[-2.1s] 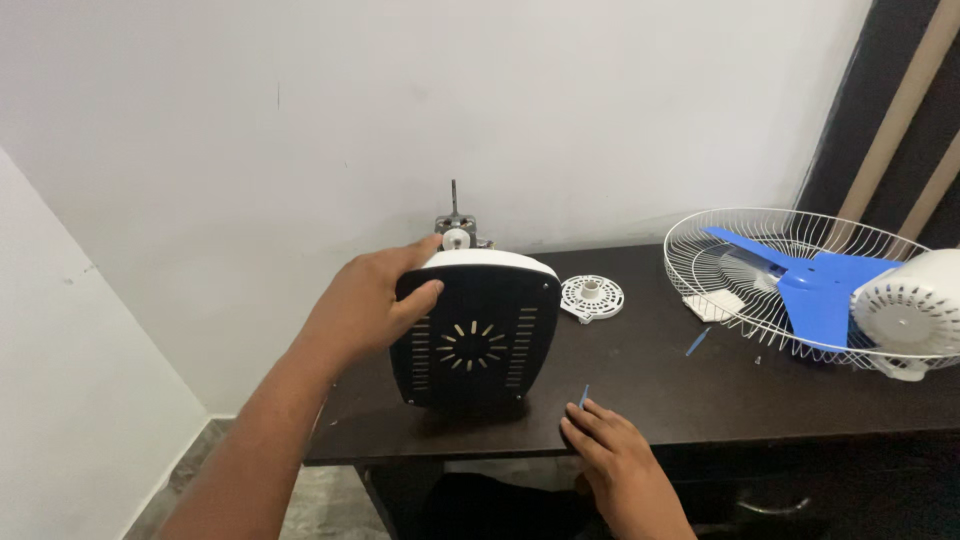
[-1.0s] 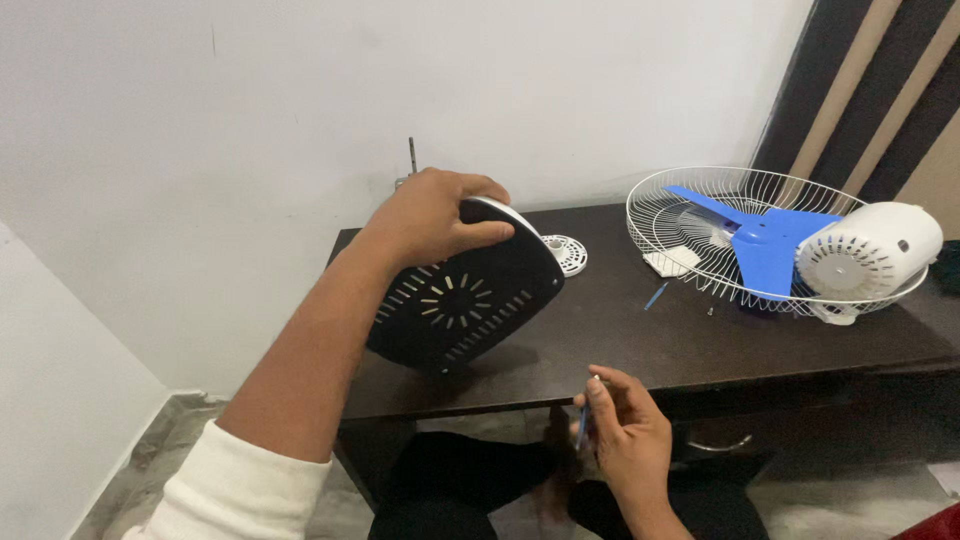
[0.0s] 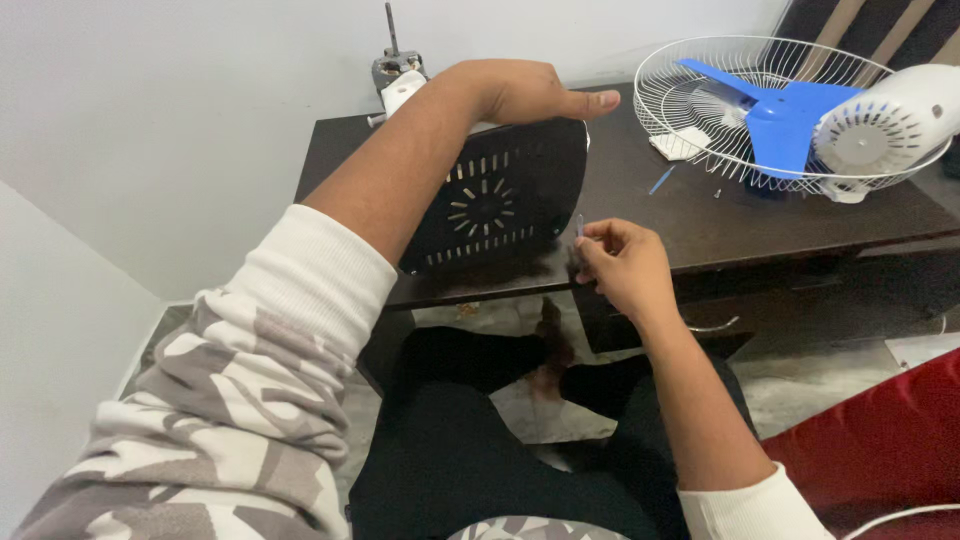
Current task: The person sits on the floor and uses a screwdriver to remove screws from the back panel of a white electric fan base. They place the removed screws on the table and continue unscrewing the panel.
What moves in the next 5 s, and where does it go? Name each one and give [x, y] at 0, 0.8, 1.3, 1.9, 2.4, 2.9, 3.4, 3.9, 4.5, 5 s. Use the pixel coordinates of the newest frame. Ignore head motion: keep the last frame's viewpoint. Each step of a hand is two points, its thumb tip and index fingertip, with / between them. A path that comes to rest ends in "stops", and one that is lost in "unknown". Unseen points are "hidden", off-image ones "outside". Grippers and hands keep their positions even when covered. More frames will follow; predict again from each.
white fan base with black panel: [480, 192] [479, 175] [473, 177] [471, 181] [478, 176] stops
small blue screwdriver: [579, 243] [564, 237] [564, 236] [563, 236] [561, 227] [562, 222] [560, 234] [575, 233] [578, 238] [572, 244]
left hand: [616, 110]/[568, 111] [608, 98]/[578, 96] [597, 93]/[580, 91] [601, 97]/[584, 101] [601, 94]/[574, 98] [594, 87]/[582, 98] [599, 86]/[575, 94] [602, 86]/[577, 101] [598, 88]/[570, 100] [592, 88]/[566, 95]
right hand: [582, 240]/[581, 238] [570, 237]/[571, 235] [574, 231]/[566, 236] [570, 231]/[564, 237] [565, 242]/[576, 230] [574, 218]/[572, 226] [569, 227]/[564, 227] [583, 231]/[576, 243] [586, 229]/[580, 243] [574, 226]/[574, 248]

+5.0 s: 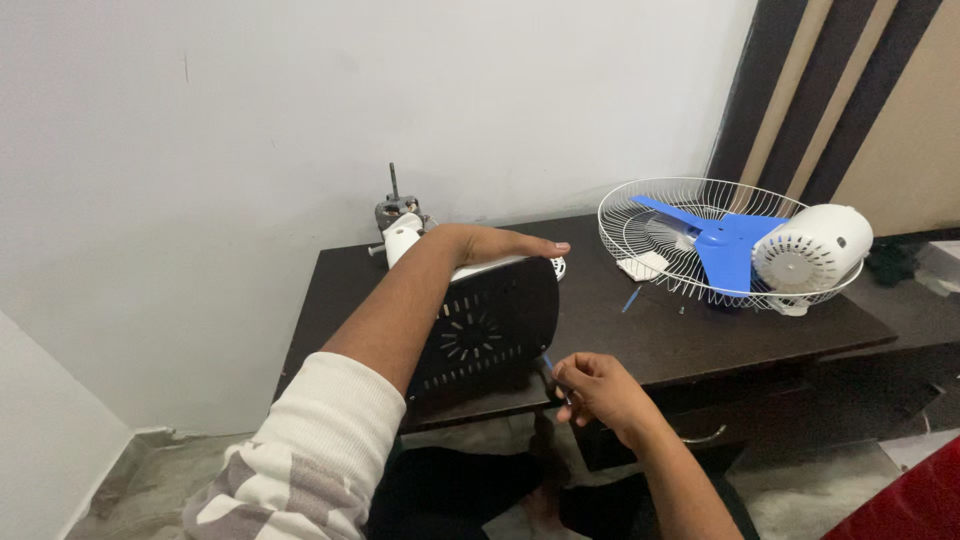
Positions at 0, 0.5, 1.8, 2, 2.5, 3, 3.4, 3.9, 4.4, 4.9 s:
small blue screwdriver: [557, 380] [557, 373] [546, 364] [547, 358] [550, 357] [555, 374] [549, 377] [551, 375] [554, 376] [548, 366]
right hand: [557, 363]/[558, 383] [559, 365]/[559, 381] [556, 365]/[563, 371] [549, 367]/[559, 373] [558, 351]/[558, 359] [551, 362]/[552, 366] stops

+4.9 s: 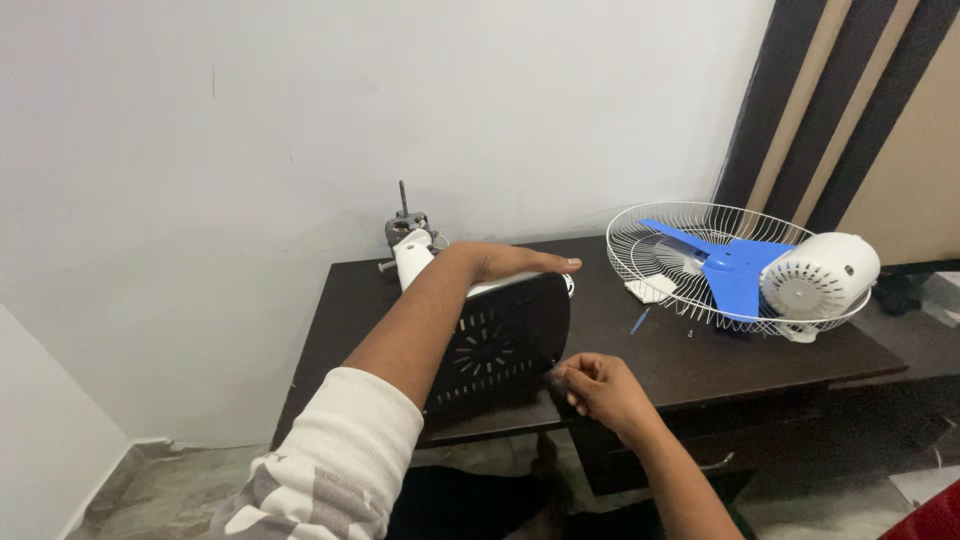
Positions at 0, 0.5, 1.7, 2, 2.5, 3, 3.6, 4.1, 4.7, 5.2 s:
left hand: [576, 274]/[554, 269] [579, 270]/[555, 266] [577, 273]/[556, 268] [578, 271]/[555, 265] [577, 271]/[556, 267] [575, 267]/[551, 268] [575, 268]/[558, 264] [572, 268]/[552, 268] [569, 259]/[555, 263] [567, 256]/[550, 261]

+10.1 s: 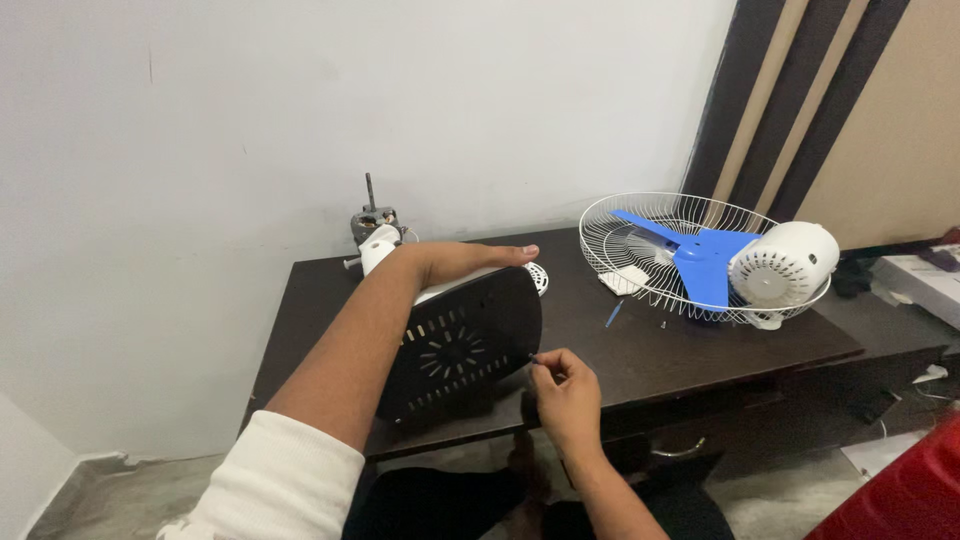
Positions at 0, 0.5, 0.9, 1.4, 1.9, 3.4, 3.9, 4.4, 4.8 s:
right hand: [538, 363]/[537, 365] [531, 360]/[535, 364] [547, 360]/[541, 359] [541, 367]/[541, 359] [555, 355]/[544, 361] [538, 365]/[531, 360] [545, 366]/[535, 372] [561, 346]/[564, 325] [540, 360]/[555, 344]

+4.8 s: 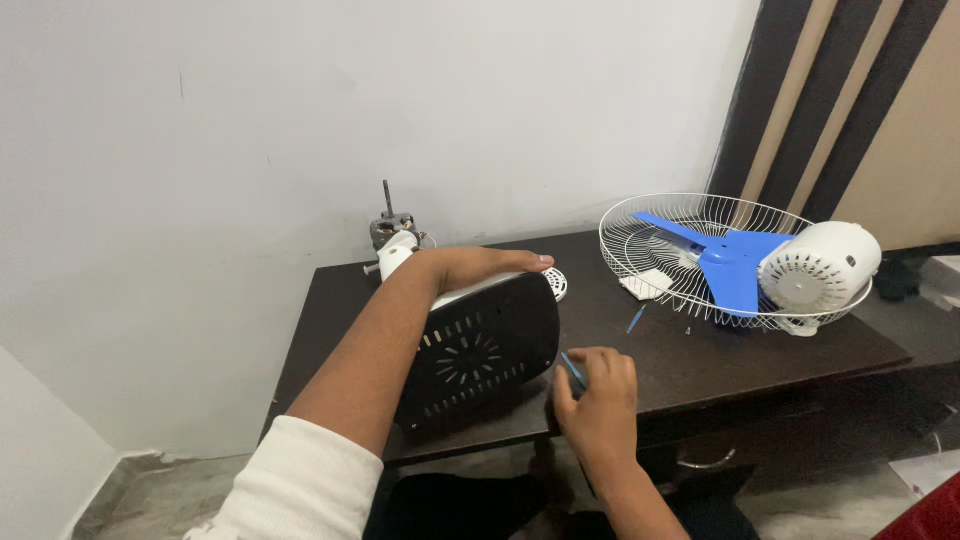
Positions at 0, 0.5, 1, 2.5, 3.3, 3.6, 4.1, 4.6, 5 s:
white fan base with black panel: [466, 341] [465, 342] [461, 341] [462, 346] [463, 344] [462, 340] [454, 342] [481, 343] [487, 337]
small blue screwdriver: [573, 372] [571, 372] hidden hidden [570, 393] [561, 407] [542, 419] [475, 447] [468, 456]
left hand: [547, 264]/[532, 284] [546, 269]/[527, 282] [547, 268]/[526, 280] [545, 270]/[528, 267] [548, 269]/[528, 266] [545, 264]/[527, 273] [428, 218]/[435, 221] [433, 380]/[431, 372] [450, 399]/[443, 395]
right hand: [557, 372]/[573, 356] [542, 371]/[557, 369] [543, 369]/[551, 372] [541, 373]/[556, 367] [556, 429]/[570, 405] [567, 435]/[566, 411] [556, 431]/[560, 423] [487, 454]/[487, 462] [469, 463]/[468, 479]

